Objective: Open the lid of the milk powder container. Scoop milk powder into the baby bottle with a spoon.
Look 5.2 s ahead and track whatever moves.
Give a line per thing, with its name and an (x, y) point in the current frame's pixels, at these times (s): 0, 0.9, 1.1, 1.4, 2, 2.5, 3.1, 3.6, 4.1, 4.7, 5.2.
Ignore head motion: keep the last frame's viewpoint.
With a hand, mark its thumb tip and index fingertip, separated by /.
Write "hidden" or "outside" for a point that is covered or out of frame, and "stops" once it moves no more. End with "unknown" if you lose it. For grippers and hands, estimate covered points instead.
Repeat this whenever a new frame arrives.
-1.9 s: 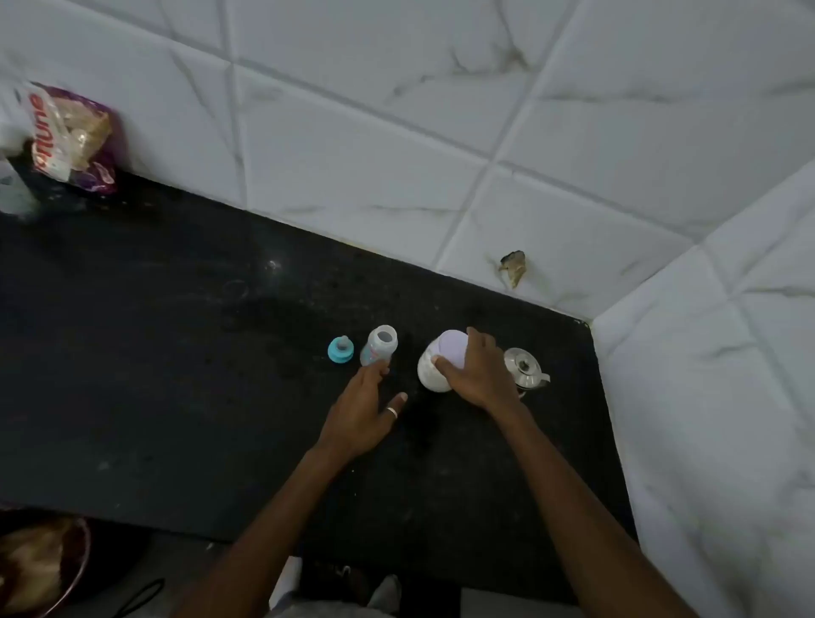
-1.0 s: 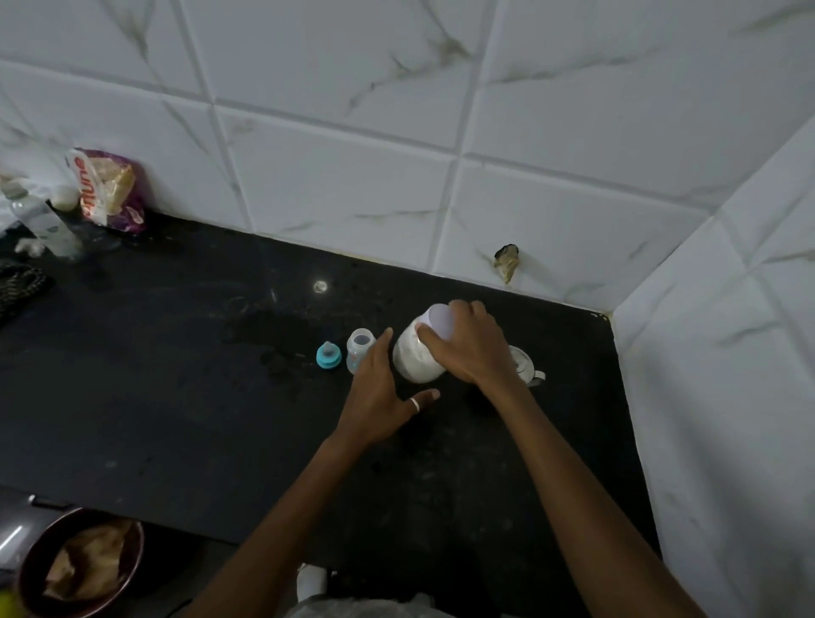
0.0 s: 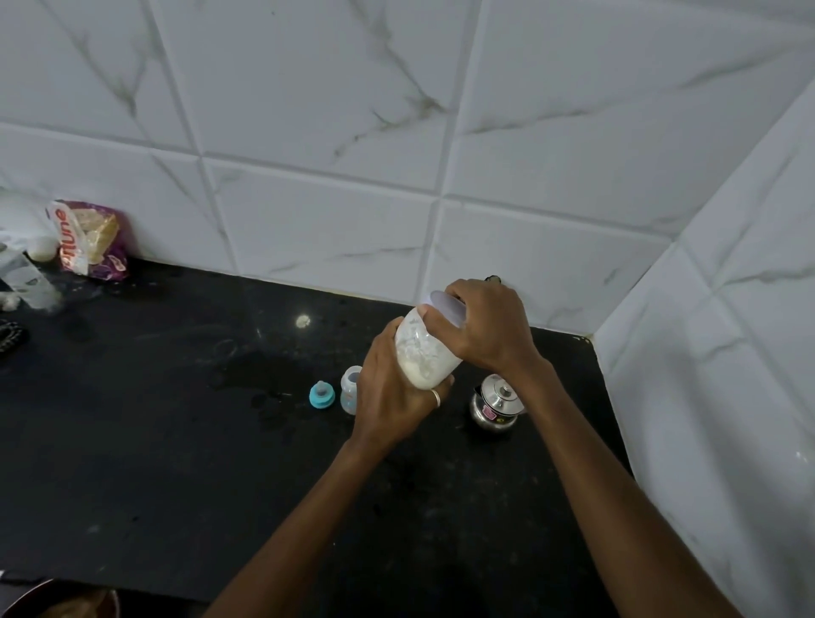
clear milk powder jar: (425, 353) (427, 341) (420, 343) (422, 338) (413, 339) (408, 342) (408, 352) (415, 351) (405, 344) (412, 350) (414, 356)
round lavender jar lid: (446, 307) (437, 289) (436, 300) (429, 286) (425, 294) (419, 300) (419, 306) (437, 302) (482, 365) (461, 468) (472, 473)
left hand: (455, 382)/(405, 323) (459, 363)/(435, 305) (457, 366)/(421, 302) (457, 363)/(416, 302) (450, 364)/(420, 303) (448, 370)/(406, 312) (446, 378)/(393, 322) (451, 377)/(406, 322) (438, 378)/(388, 320) (440, 388)/(395, 328) (440, 394)/(397, 330)
right hand: (426, 306)/(459, 318) (401, 301)/(442, 290) (417, 329)/(400, 281) (396, 297)/(441, 276) (409, 321)/(405, 272) (404, 321)/(410, 278) (392, 313)/(423, 273) (421, 327)/(420, 263) (464, 380)/(494, 329) (445, 480)/(470, 444) (466, 383)/(474, 370)

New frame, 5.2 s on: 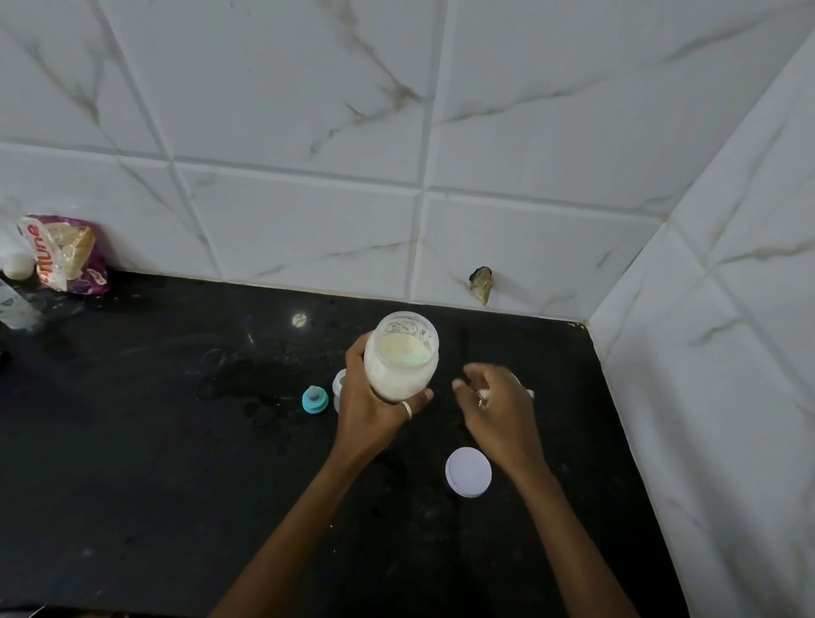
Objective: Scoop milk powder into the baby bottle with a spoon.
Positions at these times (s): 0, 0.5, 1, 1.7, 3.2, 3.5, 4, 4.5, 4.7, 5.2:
clear milk powder jar: (401, 358) (407, 370) (402, 371) (395, 369) (400, 370) (404, 374) (421, 374) (424, 379) stops
pale green measuring spoon: hidden hidden (426, 375) (416, 354) (426, 364) (456, 345) (474, 327) (480, 343) (471, 338) (431, 343)
left hand: (431, 396)/(383, 333) (425, 402)/(382, 332) (410, 403)/(372, 336) (407, 402)/(362, 334) (396, 408)/(369, 341) (428, 407)/(395, 356) (443, 410)/(411, 364) (446, 415)/(410, 369) (439, 429)/(394, 381) (364, 419)/(325, 396)
right hand: (458, 381)/(465, 368) (428, 362)/(432, 351) (429, 368)/(433, 350) (440, 377)/(431, 362) (454, 365)/(455, 358) (485, 353)/(486, 345) (506, 341)/(504, 332) (510, 357)/(510, 350) (500, 351)/(500, 343) (459, 355)/(458, 348)

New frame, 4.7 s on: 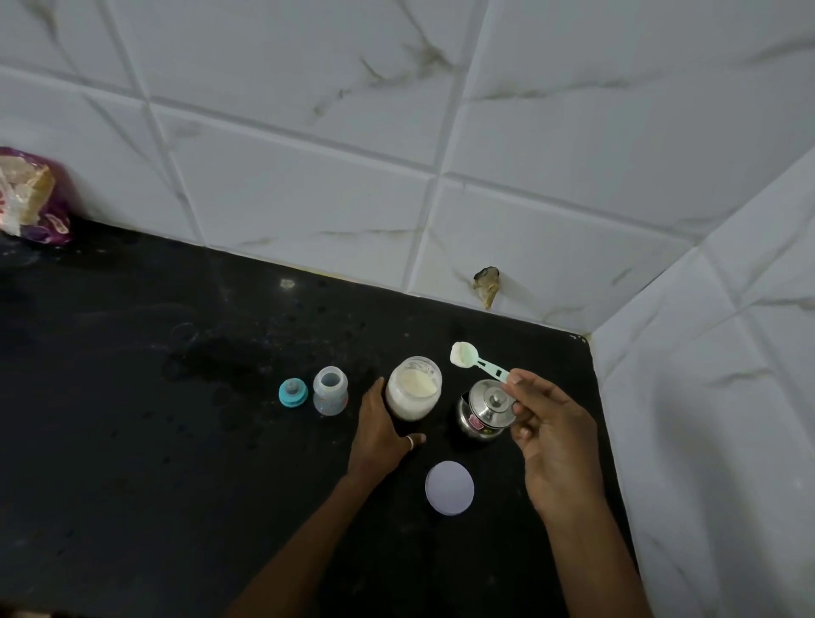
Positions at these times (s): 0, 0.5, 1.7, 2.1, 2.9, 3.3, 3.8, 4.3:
pale green measuring spoon: (476, 361) (426, 365) (433, 282) (418, 296) (398, 301) (396, 297) (396, 304) (404, 295)
clear baby bottle: (330, 391) (330, 391) (380, 303) (379, 304) (372, 308) (371, 305) (372, 309) (377, 310)
left hand: (424, 441)/(381, 382) (345, 424)/(304, 394) (412, 315)/(369, 263) (414, 317)/(369, 263) (409, 313)/(368, 266) (407, 312)/(362, 263) (409, 317)/(365, 268) (411, 320)/(368, 272)
right hand: (508, 380)/(509, 371) (460, 379)/(460, 369) (480, 276)/(480, 269) (456, 279)/(449, 273) (467, 312)/(437, 302) (471, 310)/(439, 294) (461, 314)/(441, 306) (462, 315)/(449, 297)

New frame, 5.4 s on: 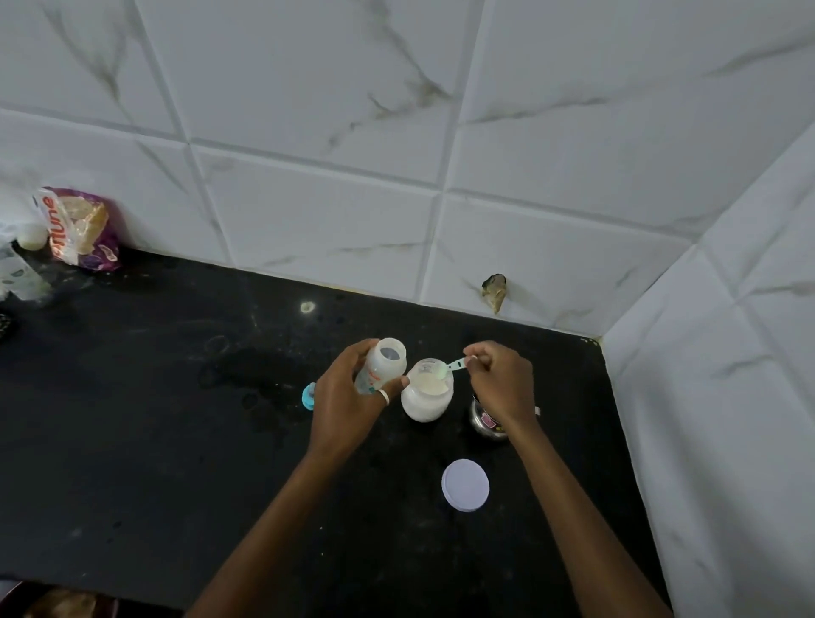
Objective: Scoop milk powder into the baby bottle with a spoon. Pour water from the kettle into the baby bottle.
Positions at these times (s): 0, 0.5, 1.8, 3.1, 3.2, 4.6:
pale green measuring spoon: (452, 367) (425, 382) (436, 380) stops
clear baby bottle: (381, 364) (364, 382) (390, 387) (411, 415) (410, 414) (393, 321)
small steel kettle: (489, 418) (489, 418) (489, 418) (489, 418) (489, 418) (485, 308)
left hand: (404, 382)/(379, 345) (387, 396)/(362, 361) (412, 404)/(387, 364) (431, 436)/(411, 391) (430, 436)/(408, 390) (422, 341)/(391, 291)
right hand: (472, 359)/(464, 352) (438, 374)/(425, 373) (467, 377)/(468, 366) (530, 386)/(524, 415) (530, 385)/(522, 410) (520, 236)/(529, 276)

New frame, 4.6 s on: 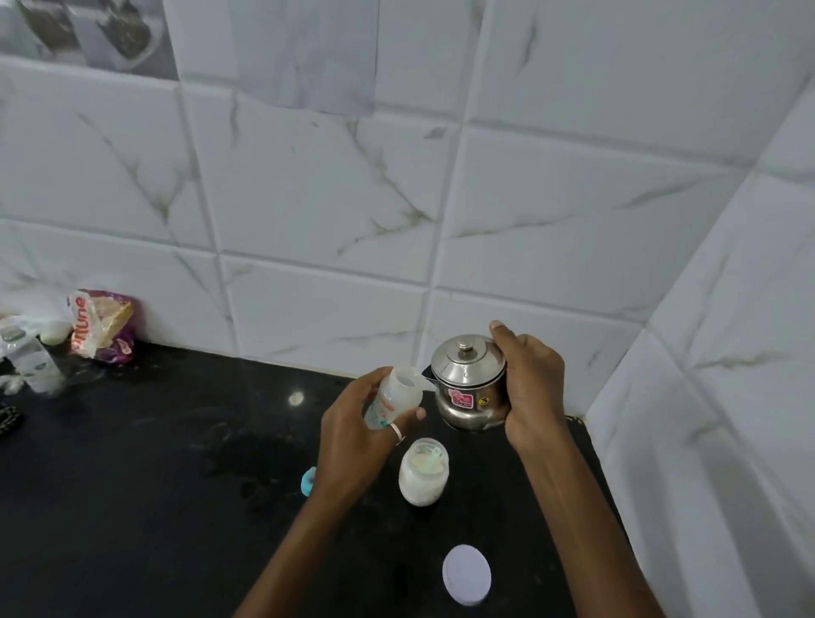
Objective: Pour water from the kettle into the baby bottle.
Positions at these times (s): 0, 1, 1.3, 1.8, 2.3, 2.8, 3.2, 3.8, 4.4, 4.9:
clear baby bottle: (395, 396) (387, 383) (388, 382) (387, 383) stops
small steel kettle: (470, 381) (456, 351) (454, 348) (454, 344) (456, 340) (458, 330) (458, 328) stops
left hand: (420, 413)/(393, 371) (416, 397)/(386, 354) (414, 397)/(383, 353) (413, 397)/(383, 354) (413, 402)/(382, 357) stops
right hand: (494, 324)/(503, 355) (469, 291)/(490, 321) (464, 285)/(485, 317) (457, 281)/(476, 313) (458, 276)/(473, 304) (460, 264)/(478, 294) (460, 262)/(478, 293) (458, 262)/(475, 291) stops

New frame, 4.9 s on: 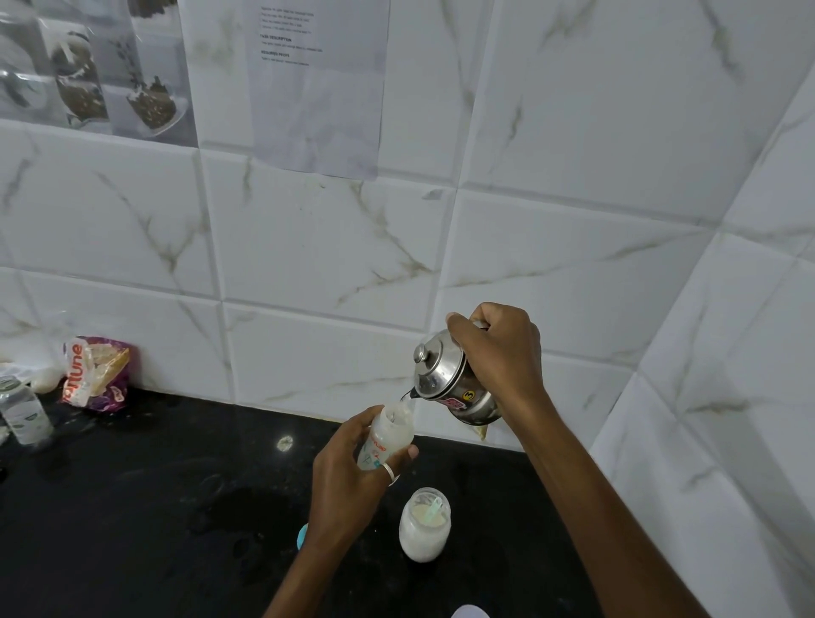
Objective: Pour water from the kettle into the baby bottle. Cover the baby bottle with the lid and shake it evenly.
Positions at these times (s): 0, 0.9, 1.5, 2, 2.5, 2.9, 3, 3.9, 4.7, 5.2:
clear baby bottle: (387, 436) (386, 435) (385, 419) (382, 426) (382, 430) (383, 432) (383, 432) (403, 426) (430, 475) (422, 498)
small steel kettle: (456, 377) (455, 378) (450, 379) (448, 384) (449, 384) (451, 386) (451, 386) (470, 398) (505, 508) hidden
left hand: (413, 454)/(383, 409) (412, 452)/(384, 409) (411, 434)/(379, 392) (406, 440)/(373, 398) (406, 447)/(376, 403) (407, 448)/(376, 406) (408, 449)/(376, 406) (427, 437)/(395, 397) (451, 490)/(428, 453) (442, 514)/(416, 478)
right hand: (455, 314)/(472, 342) (454, 314)/(471, 342) (449, 319)/(469, 346) (446, 325)/(466, 348) (447, 325)/(465, 346) (450, 324)/(468, 349) (451, 325)/(469, 350) (483, 351)/(492, 364) (523, 488)/(519, 483) unknown

